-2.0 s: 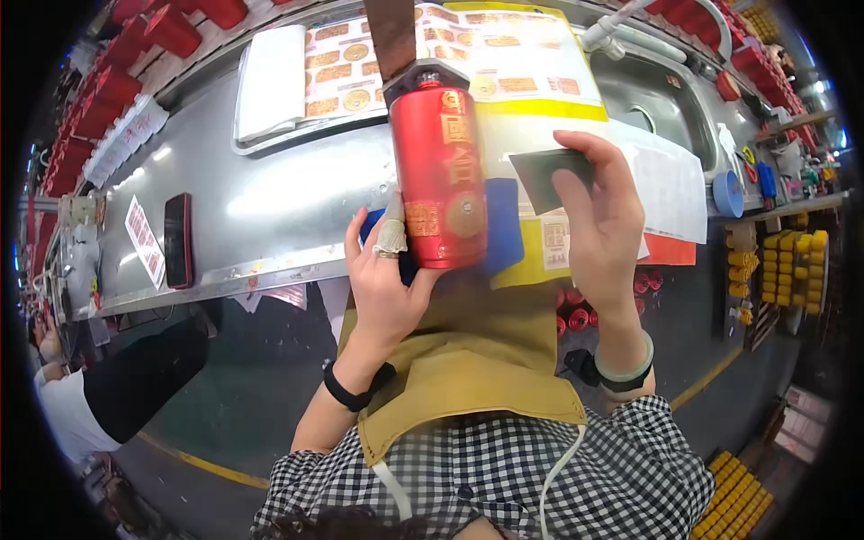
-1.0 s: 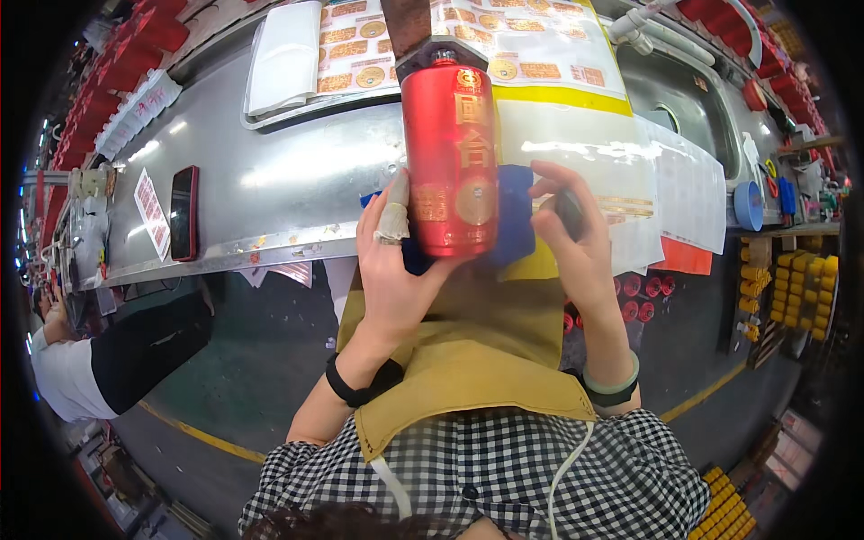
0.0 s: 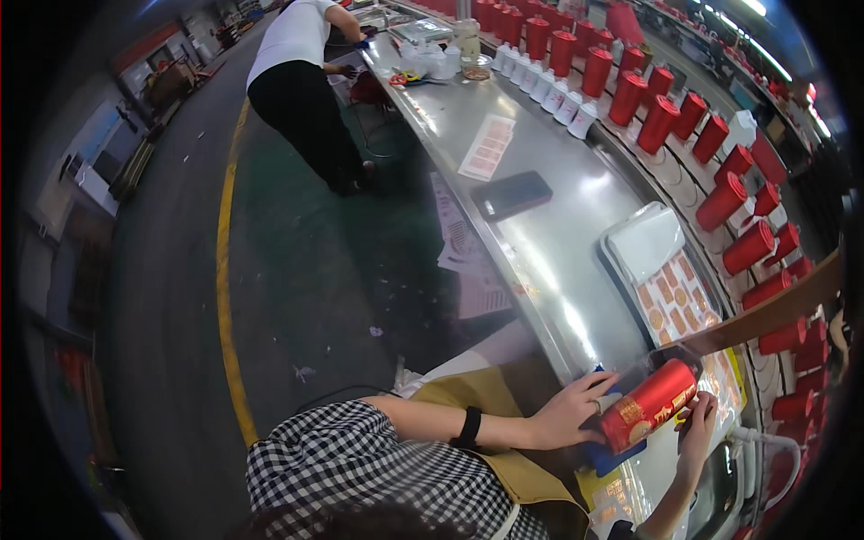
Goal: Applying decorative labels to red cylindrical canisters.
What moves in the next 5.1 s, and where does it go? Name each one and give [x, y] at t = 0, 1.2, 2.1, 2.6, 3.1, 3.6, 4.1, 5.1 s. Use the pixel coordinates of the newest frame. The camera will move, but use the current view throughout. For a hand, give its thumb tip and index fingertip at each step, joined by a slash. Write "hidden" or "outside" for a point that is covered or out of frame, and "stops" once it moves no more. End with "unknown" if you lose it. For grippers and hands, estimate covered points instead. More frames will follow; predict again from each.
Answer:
left hand: [599, 438]/[616, 393] [604, 445]/[626, 372] [613, 445]/[628, 377] [612, 448]/[626, 387] [607, 449]/[633, 406] [607, 446]/[604, 424] [605, 446]/[600, 425] [599, 453]/[608, 422]
right hand: [704, 396]/[696, 394] [713, 380]/[702, 378] [730, 370]/[716, 369] [728, 382]/[714, 381] [721, 387]/[708, 385] [721, 387]/[708, 384] [716, 403]/[702, 402] [704, 464]/[694, 454]

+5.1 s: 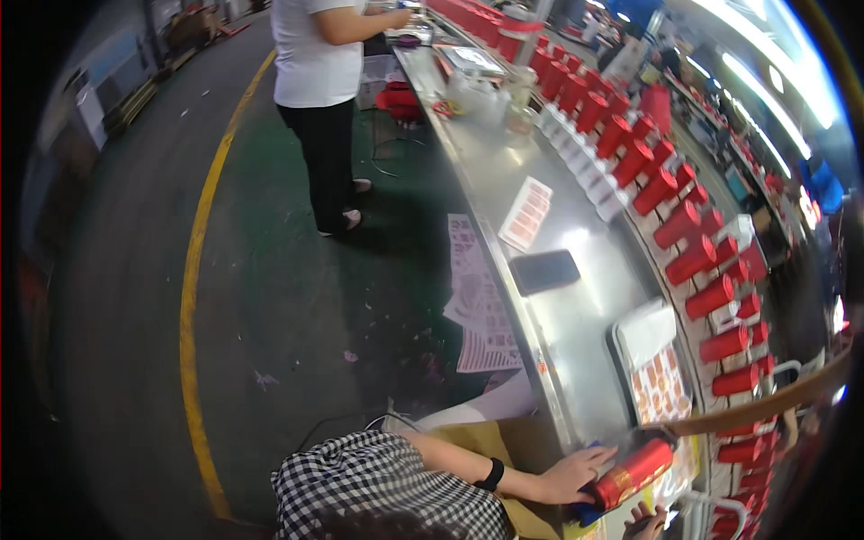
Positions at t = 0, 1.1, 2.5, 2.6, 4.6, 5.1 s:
red canister with gold labels: [633, 472] [609, 458] [604, 454] [605, 450] [570, 152] [565, 126]
dark green squeegee card: hidden [632, 514] [674, 464] [677, 459] hidden hidden
left hand: [588, 501]/[597, 477] [582, 483]/[622, 463] [576, 477]/[607, 425] [576, 474]/[607, 422] [492, 143]/[503, 132] [483, 135]/[505, 119]
right hand: [665, 510]/[656, 503] [642, 500]/[634, 490] [680, 444]/[670, 435] [683, 439]/[673, 431] [646, 160]/[635, 168] [647, 167]/[642, 158]

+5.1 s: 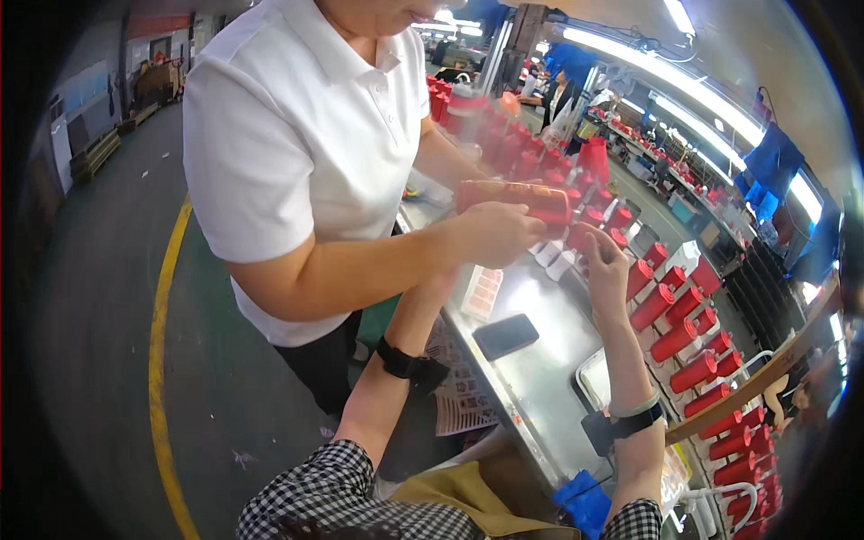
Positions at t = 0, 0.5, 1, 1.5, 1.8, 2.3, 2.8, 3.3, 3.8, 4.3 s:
red canister with gold labels: [513, 204] [448, 210] stops
dark green squeegee card: hidden [577, 432] [605, 501] [607, 506] [606, 506] [600, 504] stops
left hand: [446, 224]/[463, 208] [478, 379]/[483, 374] [548, 441]/[553, 432] [563, 458]/[567, 453] [562, 459]/[566, 455] [563, 464]/[568, 459] [566, 465]/[570, 463] stops
right hand: [585, 234]/[581, 226] [557, 423]/[552, 414] [596, 486]/[591, 482] [599, 492]/[595, 489] [598, 492]/[594, 488] [591, 491]/[588, 488] [591, 493]/[588, 490] stops

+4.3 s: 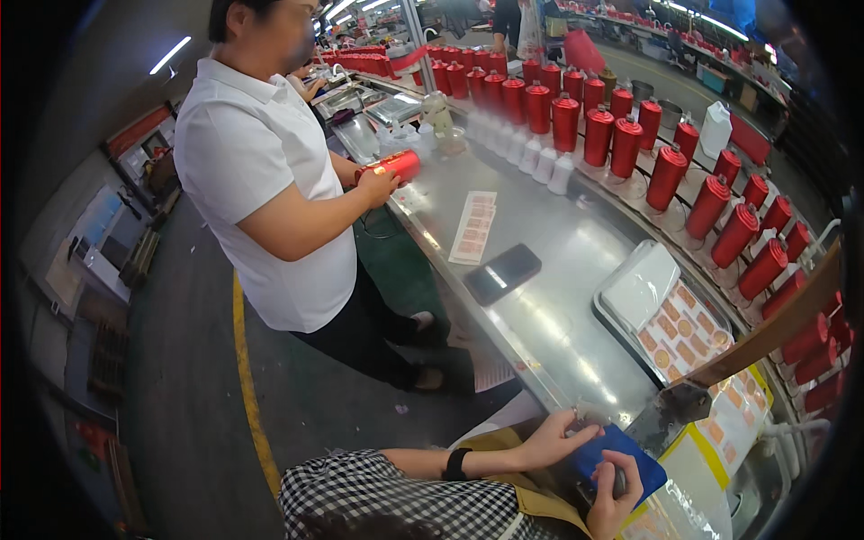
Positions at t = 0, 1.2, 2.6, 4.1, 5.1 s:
dark green squeegee card: [618, 482] [619, 491] [686, 523] hidden hidden
left hand: [594, 429]/[603, 423] [594, 429]/[601, 418] [609, 451]/[631, 427] [748, 245]/[744, 208] [545, 244]/[541, 237]
right hand: [604, 465]/[603, 454] [607, 474]/[605, 469] [685, 504]/[688, 495] [606, 444]/[628, 425] unknown

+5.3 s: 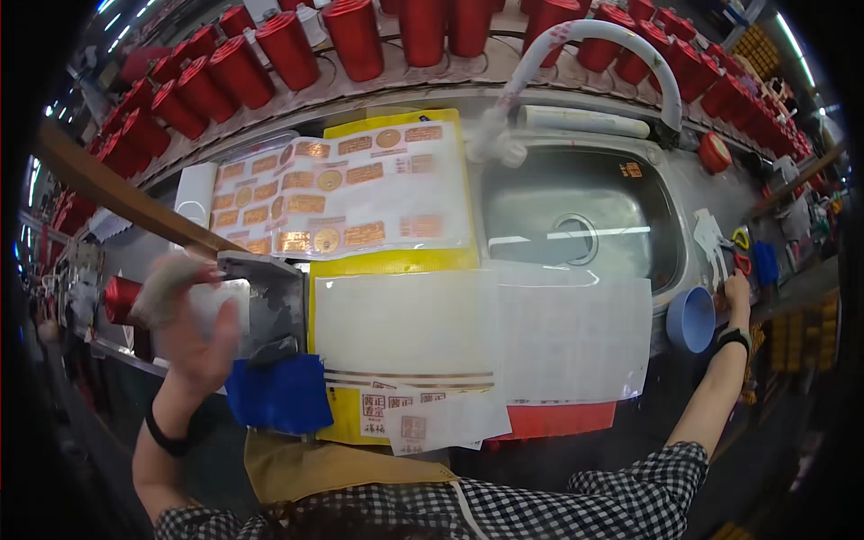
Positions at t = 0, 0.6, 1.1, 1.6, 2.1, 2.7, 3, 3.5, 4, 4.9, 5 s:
red and yellow scissors: [738, 251] [726, 250] [721, 273] [743, 297] outside [294, 529] [239, 525] [226, 512] [229, 506] [221, 506] [214, 508]
gold decal label piece: hidden hidden hidden hidden [398, 104] [239, 405] [214, 407] [216, 401] [208, 400] [205, 392] [195, 389]
left hand: [220, 303]/[205, 266] [387, 142]/[376, 122] [390, 143]/[380, 125] [384, 144]/[376, 120] [378, 110]/[383, 99] [229, 420]/[248, 333] [203, 412]/[216, 337] [211, 415]/[221, 342] [206, 415]/[213, 339] [201, 411]/[207, 328] [191, 415]/[198, 323]
right hand: [733, 275]/[734, 267] [729, 273]/[728, 263] [722, 287]/[728, 269] [734, 293]/[739, 297] [673, 373]/[686, 341] [404, 523]/[441, 459] [365, 534]/[410, 469] [360, 516]/[399, 473] [360, 508]/[400, 460] [359, 515]/[395, 458] [352, 519]/[399, 455]

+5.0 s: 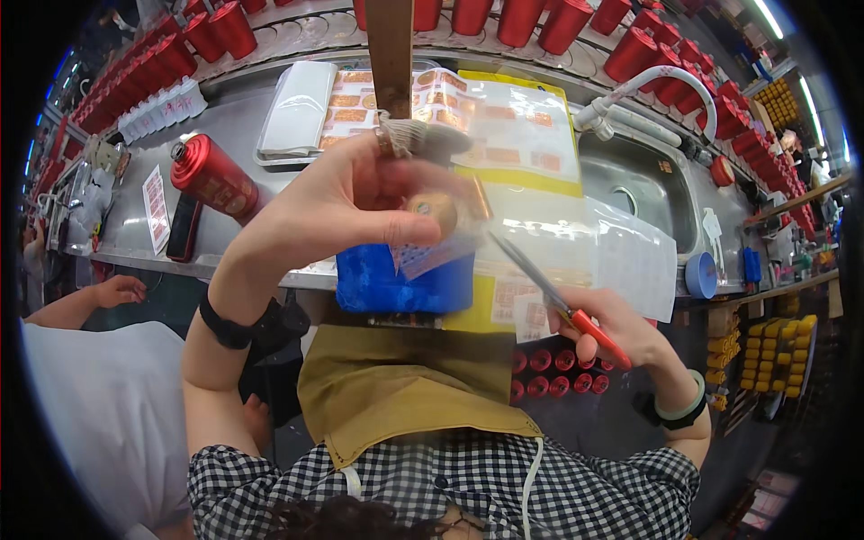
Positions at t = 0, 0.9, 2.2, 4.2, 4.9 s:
red and yellow scissors: [563, 305] [496, 306] [503, 306] hidden [738, 242]
gold decal label piece: [437, 223] [445, 175] [448, 175] [498, 281] [571, 140]
left hand: [434, 248]/[464, 157] [433, 205]/[407, 106] [437, 213]/[419, 118] [474, 294]/[481, 262] [317, 9]/[306, 6]
right hand: [564, 365]/[561, 323] [492, 371]/[487, 339] [518, 364]/[486, 355] [693, 223]/[689, 204] [624, 153]/[619, 158]

